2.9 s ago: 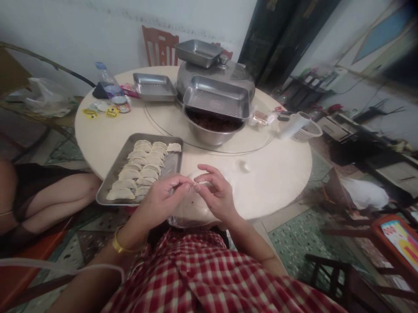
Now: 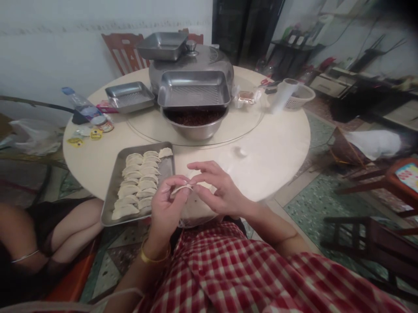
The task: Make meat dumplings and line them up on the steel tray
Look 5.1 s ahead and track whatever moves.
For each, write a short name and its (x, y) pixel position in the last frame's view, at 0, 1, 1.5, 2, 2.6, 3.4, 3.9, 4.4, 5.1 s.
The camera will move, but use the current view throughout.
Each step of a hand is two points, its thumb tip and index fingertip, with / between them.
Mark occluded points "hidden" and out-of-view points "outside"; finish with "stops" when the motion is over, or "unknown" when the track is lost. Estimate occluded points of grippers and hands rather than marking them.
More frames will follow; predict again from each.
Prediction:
folded dumpling: (182, 188) (191, 186) (193, 189) (191, 186) (191, 183) (197, 184) (202, 192) (207, 181) (198, 180)
right hand: (195, 188)/(188, 188) (206, 180)/(203, 182) (204, 176)/(202, 180) (202, 180)/(201, 182) (200, 185)/(196, 183) (205, 187)/(202, 182) (196, 193)/(188, 182) (204, 185)/(201, 166) (204, 180)/(196, 167)

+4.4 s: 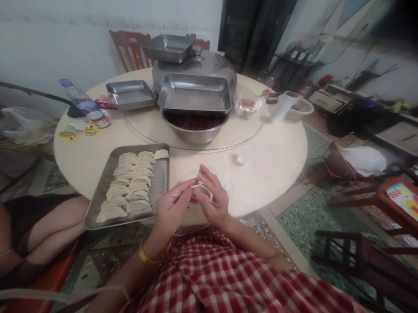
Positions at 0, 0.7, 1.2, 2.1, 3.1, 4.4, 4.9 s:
folded dumpling: (201, 189) (192, 187) (189, 190) (183, 189) (168, 181) (155, 158) (162, 160)
left hand: (192, 189)/(195, 181) (192, 191)/(191, 177) (185, 191)/(184, 180) (180, 190)/(186, 186) (172, 181)/(170, 175) (156, 156)/(156, 156) (164, 158)/(163, 159)
right hand: (198, 193)/(196, 173) (198, 189)/(191, 174) (193, 186)/(186, 172) (188, 187)/(178, 175) (177, 183)/(171, 177) (188, 162)/(184, 163) (191, 161)/(187, 162)

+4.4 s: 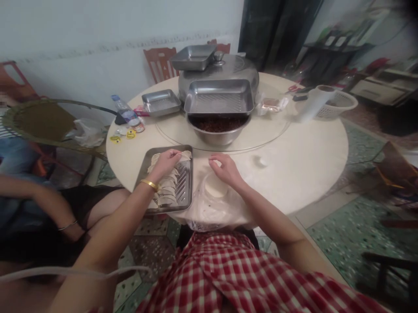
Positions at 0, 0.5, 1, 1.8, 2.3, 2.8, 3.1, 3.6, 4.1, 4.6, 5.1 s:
folded dumpling: (181, 157) (186, 159) stops
left hand: (182, 155)/(182, 156) (188, 157)/(187, 158) (189, 159)/(190, 160) (186, 160)/(191, 158) (186, 161)/(189, 161) (189, 162)/(190, 163) (190, 165)/(190, 166) (189, 164)/(189, 166) (191, 166)/(191, 167) (182, 159)/(182, 158) (184, 159)/(185, 158)

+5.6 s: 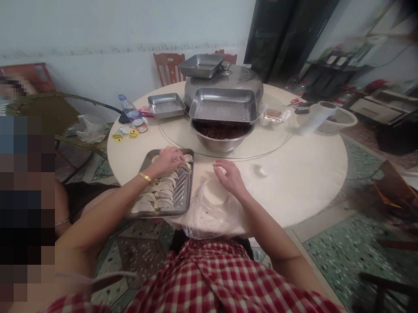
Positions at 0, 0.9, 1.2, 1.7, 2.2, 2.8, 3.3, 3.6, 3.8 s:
round dumpling wrapper: (214, 192) (214, 192) (214, 192) (222, 193) (226, 191) (227, 190) (221, 180) (222, 172) (207, 186)
left hand: (183, 160)/(183, 162) (220, 205)/(218, 199) (215, 205)/(216, 203) (216, 200)/(213, 198) (221, 202)/(216, 199) (219, 199)/(217, 202) (202, 175)/(206, 171) (196, 178)/(214, 179) (195, 173)/(210, 176)
right hand: (215, 167)/(211, 167) (228, 194)/(223, 190) (227, 197)/(223, 192) (230, 198)/(225, 194) (228, 198)/(223, 195) (229, 198)/(223, 195) (216, 173)/(215, 175) (212, 168)/(212, 171) (211, 190)/(208, 190)

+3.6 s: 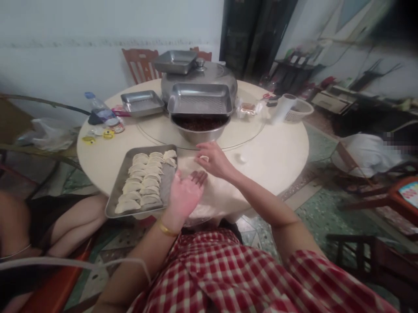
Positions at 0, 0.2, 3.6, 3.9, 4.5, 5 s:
round dumpling wrapper: (203, 160) (189, 173) hidden (162, 168) (163, 162) (162, 165)
right hand: (194, 159)/(194, 162) (195, 179)/(192, 180) (189, 122)/(187, 123) (198, 121)/(199, 125) (188, 125)/(189, 130) (194, 119)/(194, 127)

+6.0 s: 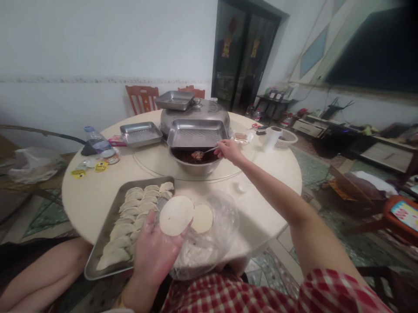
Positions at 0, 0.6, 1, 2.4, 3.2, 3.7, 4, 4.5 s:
round dumpling wrapper: (176, 215) (174, 216) (178, 214) (189, 220) stops
metal spoon: (208, 151) (214, 151) (217, 153) (204, 203) (208, 193) (212, 201) stops
portion of meat filling: (197, 156) (202, 157) (205, 158) (189, 212) stops
left hand: (152, 210)/(174, 194) (149, 212)/(169, 196) (156, 208)/(175, 194) (185, 212)/(190, 204) (185, 211)/(188, 201) (189, 210)/(191, 201) (191, 208)/(192, 205) (188, 211)/(190, 204)
right hand: (219, 144)/(214, 148) (217, 144)/(215, 149) (226, 144)/(225, 145) (225, 200)/(217, 203) (232, 189)/(224, 190) (227, 186)/(228, 197) (230, 185)/(231, 195) (235, 189)/(234, 196)

